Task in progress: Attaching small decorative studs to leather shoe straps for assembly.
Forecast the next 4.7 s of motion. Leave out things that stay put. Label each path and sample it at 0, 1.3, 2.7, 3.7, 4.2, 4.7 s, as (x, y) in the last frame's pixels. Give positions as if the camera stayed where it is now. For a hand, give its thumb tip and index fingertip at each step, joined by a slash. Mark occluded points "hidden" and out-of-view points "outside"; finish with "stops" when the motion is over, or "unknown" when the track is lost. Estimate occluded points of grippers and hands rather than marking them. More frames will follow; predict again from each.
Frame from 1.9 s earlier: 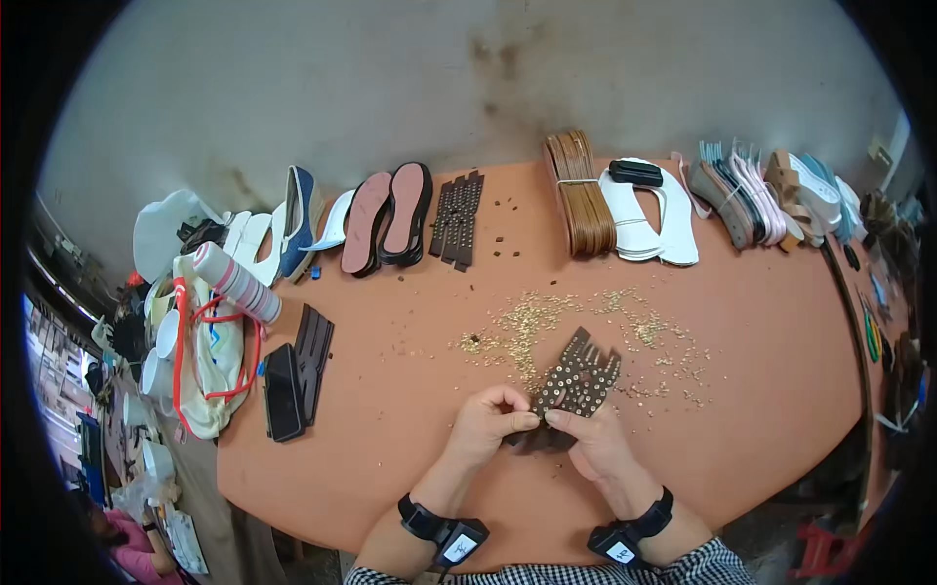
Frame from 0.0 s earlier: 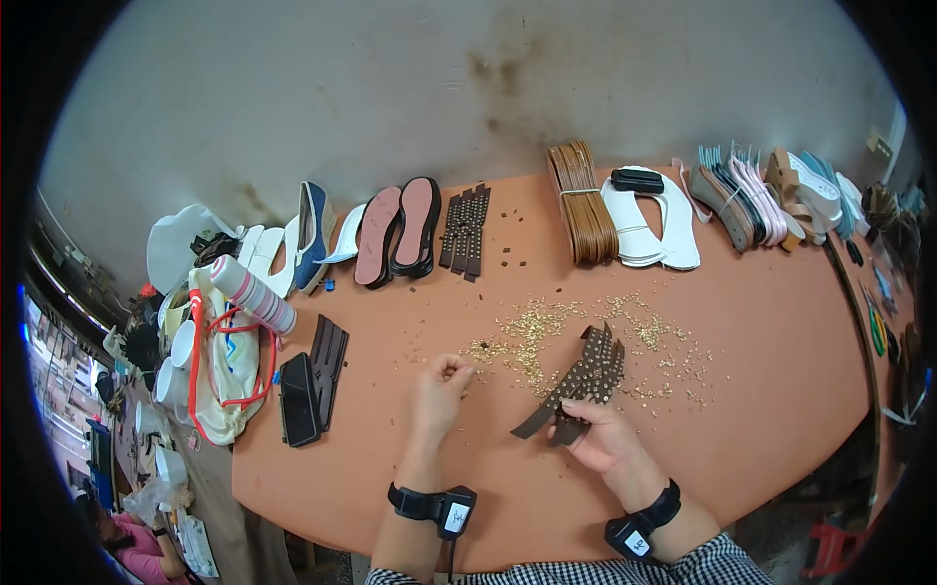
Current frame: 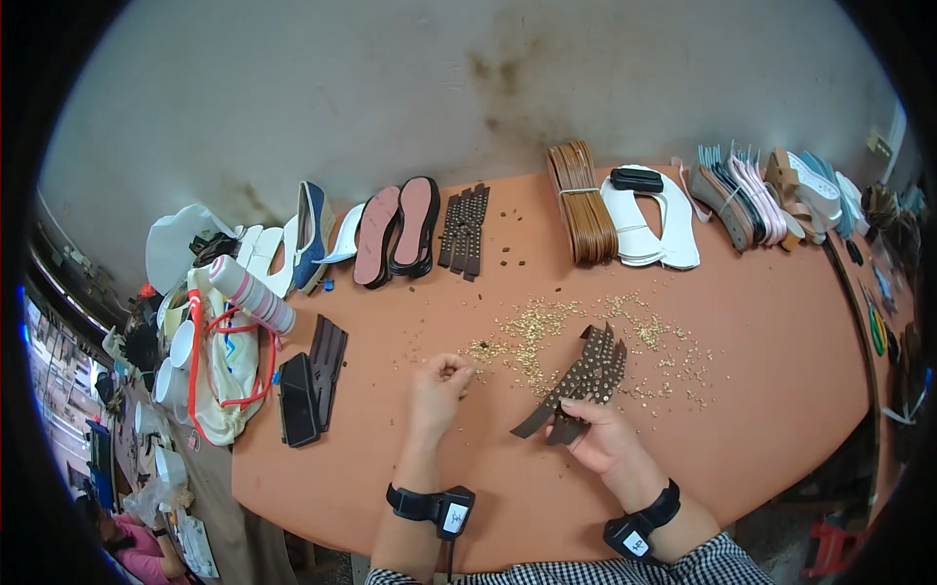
left hand: (468, 370)/(466, 371) (554, 422)/(543, 412) (548, 421)/(533, 390) (546, 416)/(534, 395) (555, 412)/(544, 398) (469, 383)/(470, 375)

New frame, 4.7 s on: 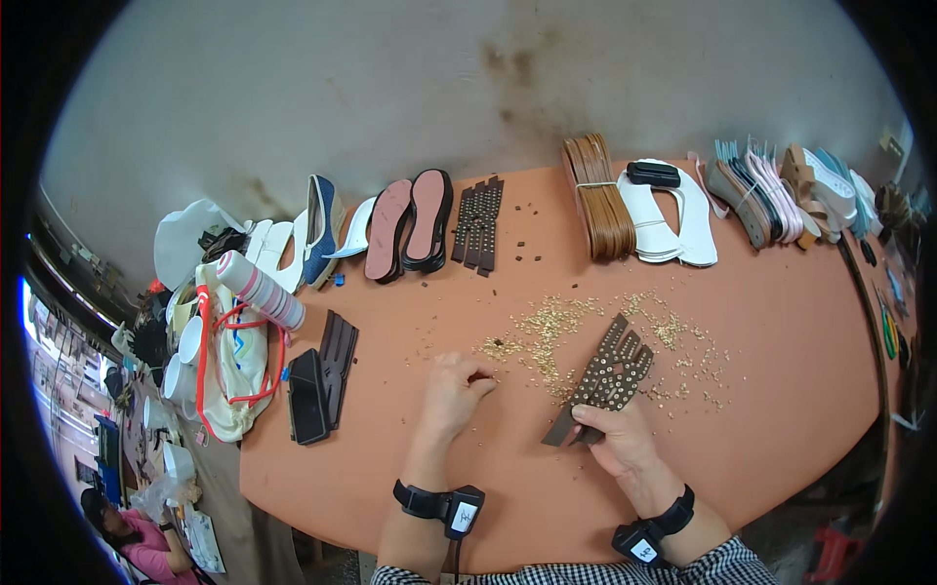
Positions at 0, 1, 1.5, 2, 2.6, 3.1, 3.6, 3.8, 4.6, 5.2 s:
left hand: (482, 381)/(483, 373) (481, 366)/(478, 365) (482, 364)/(475, 368) (481, 366)/(483, 361) (491, 370)/(491, 371) (483, 370)/(494, 364) (478, 362)/(499, 358) (482, 361)/(499, 360) (500, 370)/(496, 365) (534, 396)/(535, 388)

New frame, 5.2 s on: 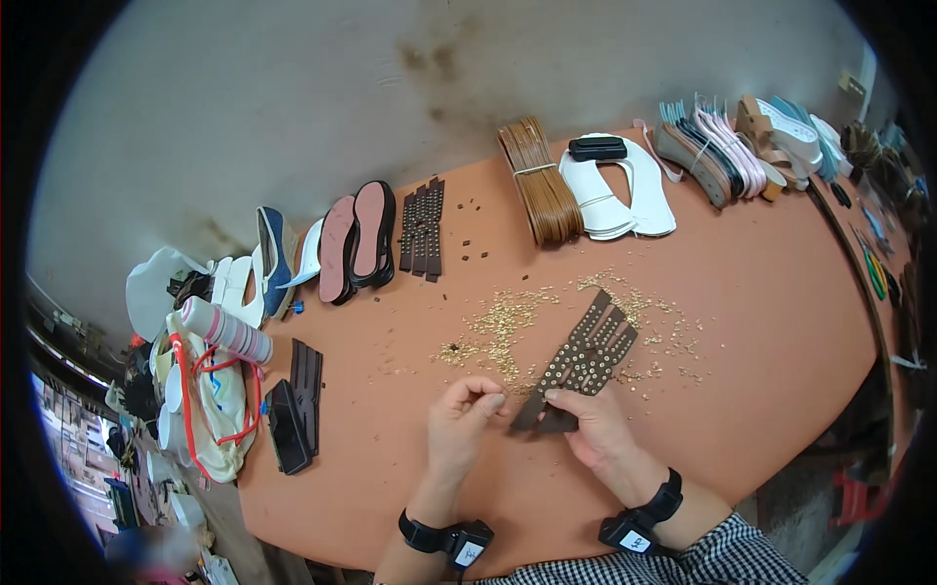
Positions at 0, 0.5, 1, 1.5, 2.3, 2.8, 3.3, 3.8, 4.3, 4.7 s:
brown studded leather shoe strap: (586, 360) (582, 368) (580, 369) (577, 370) (576, 371) (571, 373) (573, 371) (570, 368) (580, 368) (580, 367)
left hand: (497, 397)/(496, 389) (528, 412)/(521, 403) (520, 411)/(516, 402) (523, 410)/(517, 402) (521, 407)/(502, 399) (520, 411)/(500, 403) (524, 410)/(506, 405) (528, 405)/(509, 401) (533, 404)/(527, 400) (530, 407)/(524, 403)

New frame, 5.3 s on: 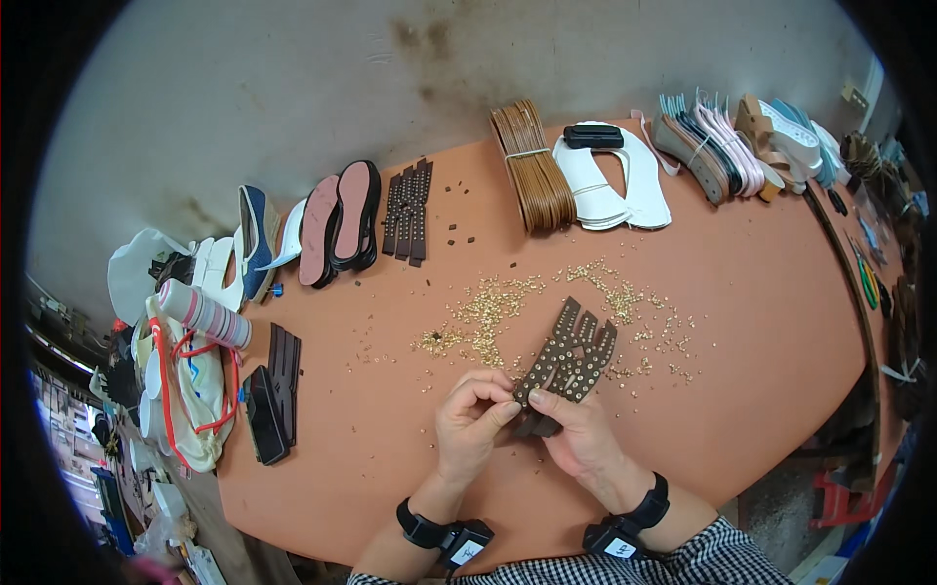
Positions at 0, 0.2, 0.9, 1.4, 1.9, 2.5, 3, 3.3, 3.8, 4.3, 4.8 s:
brown studded leather shoe strap: (568, 364) (566, 366) (565, 365) (564, 361) (570, 362) (568, 365) (565, 365) (549, 363) (534, 362) (498, 397) (500, 396)
left hand: (516, 405)/(507, 400) (513, 407)/(501, 400) (511, 406)/(492, 398) (508, 395)/(496, 386) (509, 389)/(510, 382) (507, 390)/(496, 373) (502, 378)/(499, 370) (511, 385)/(512, 383) (482, 369)/(500, 358) (449, 354)/(479, 339) (460, 352)/(493, 344)
right hand: (536, 393)/(535, 378) (533, 396)/(534, 378) (529, 395)/(531, 381) (532, 392)/(533, 382) (531, 391)/(531, 380) (527, 393)/(532, 377) (532, 389)/(536, 376) (546, 372)/(531, 370) (555, 362)/(528, 353) (535, 382)/(489, 389) (527, 380)/(485, 394)

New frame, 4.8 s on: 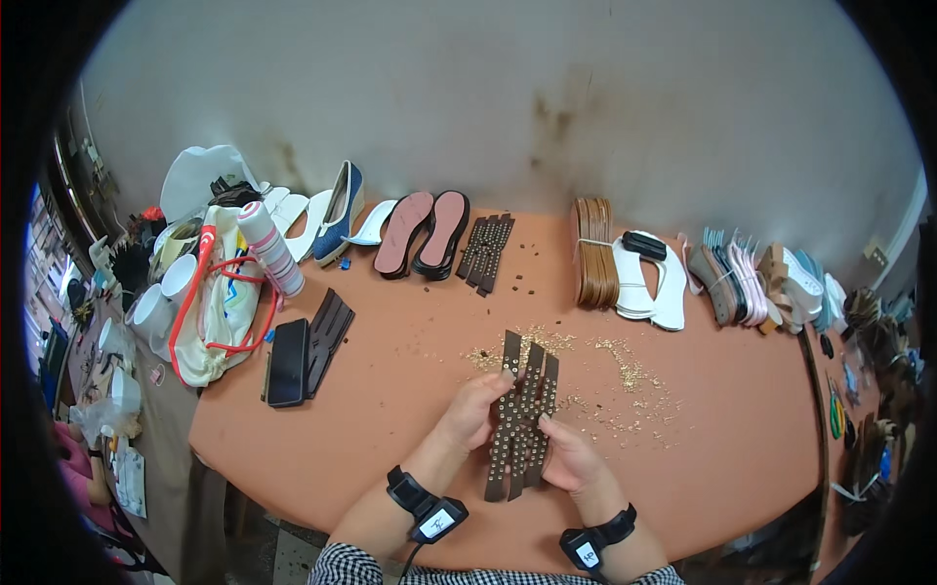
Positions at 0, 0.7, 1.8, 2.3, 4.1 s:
brown studded leather shoe strap: (521, 415) (522, 457) (538, 505) (527, 504) (523, 481)
left hand: (506, 370)/(530, 374) (501, 438)/(509, 426) (476, 437)/(487, 433) (523, 404)/(531, 395) (480, 376)/(486, 373)
right hand: (547, 409)/(506, 413) (543, 487)/(529, 474) (544, 538)/(539, 498) (536, 541)/(532, 500) (569, 392)/(568, 389)

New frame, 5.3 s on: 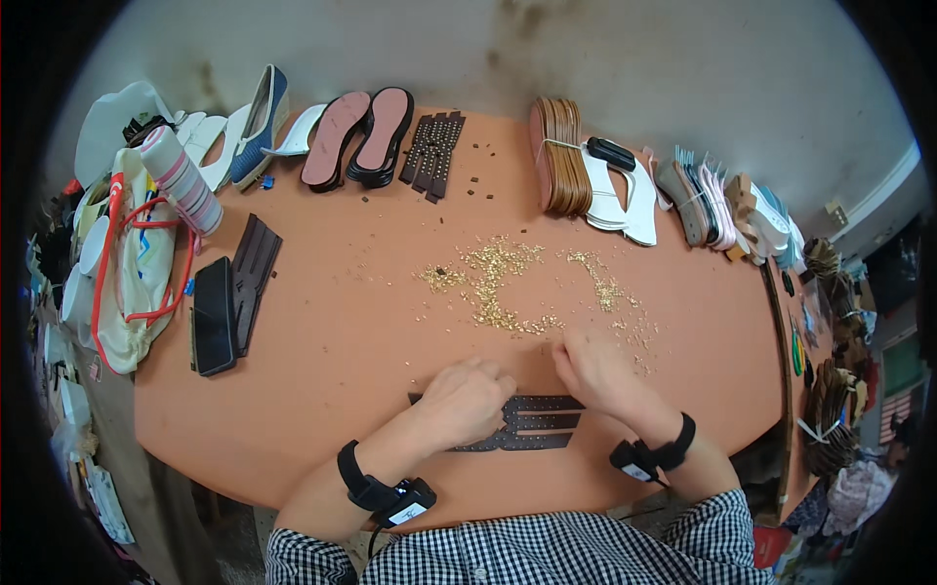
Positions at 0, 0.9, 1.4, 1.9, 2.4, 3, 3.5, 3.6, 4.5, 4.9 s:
right hand: (561, 354)/(566, 349) (588, 395)/(591, 387) (579, 393)/(581, 385) (577, 393)/(578, 385) (574, 392)/(578, 386) (583, 359)/(586, 356) (584, 350)/(586, 347) (590, 343)/(591, 338) (581, 327)/(580, 322) (573, 326)/(571, 321)

